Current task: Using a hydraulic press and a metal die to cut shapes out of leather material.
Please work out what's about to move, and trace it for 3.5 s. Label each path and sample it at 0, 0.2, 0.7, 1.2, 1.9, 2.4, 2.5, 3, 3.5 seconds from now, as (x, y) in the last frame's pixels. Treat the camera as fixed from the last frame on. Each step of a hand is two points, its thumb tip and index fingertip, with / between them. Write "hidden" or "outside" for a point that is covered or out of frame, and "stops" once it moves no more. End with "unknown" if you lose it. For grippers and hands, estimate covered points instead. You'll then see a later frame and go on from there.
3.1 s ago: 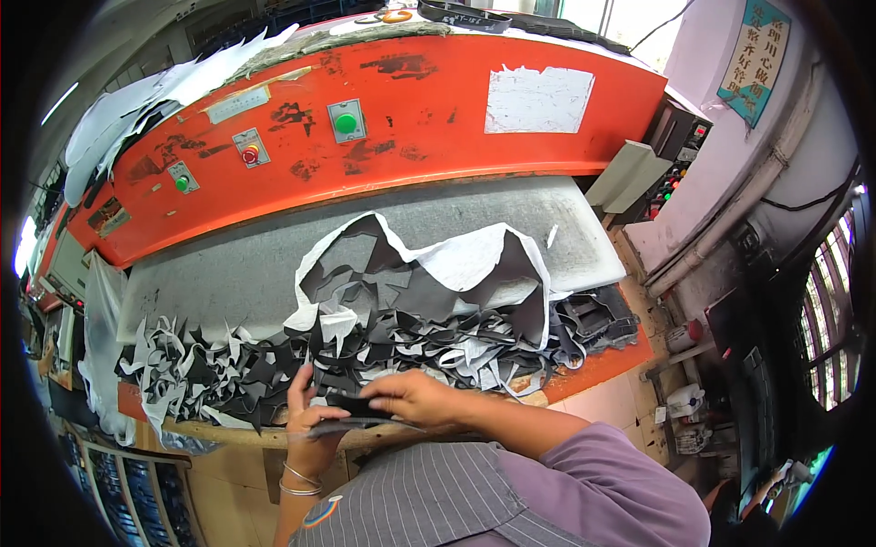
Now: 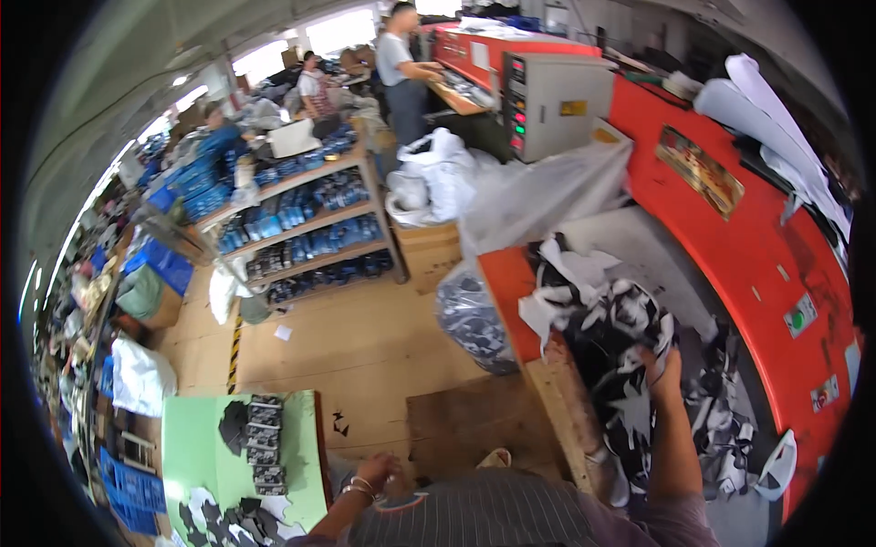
pile of black and white leather scraps: (632, 353) (669, 351) (704, 470) (698, 435) (553, 276) (514, 201) (514, 201) (514, 201) hidden
large clear plastic bag: (517, 226) (517, 226) (532, 201) (525, 206) (521, 154) (513, 168) (513, 168) (510, 167) (561, 170)
left hand: (395, 462)/(397, 459) (410, 404)/(412, 406) (470, 233)/(459, 220) (487, 236)/(485, 237) (464, 193)/(469, 198) (474, 206)/(477, 217) (475, 211)/(479, 222) (455, 181)/(459, 184) (555, 333)/(563, 322)
right hand: (649, 355)/(654, 350) (728, 362)/(737, 349) (704, 488)/(717, 477) (620, 450)/(635, 441) (463, 259)/(466, 257) (559, 299)/(592, 293) (538, 290)/(568, 284) (462, 243)/(464, 235) (628, 429)/(636, 425)

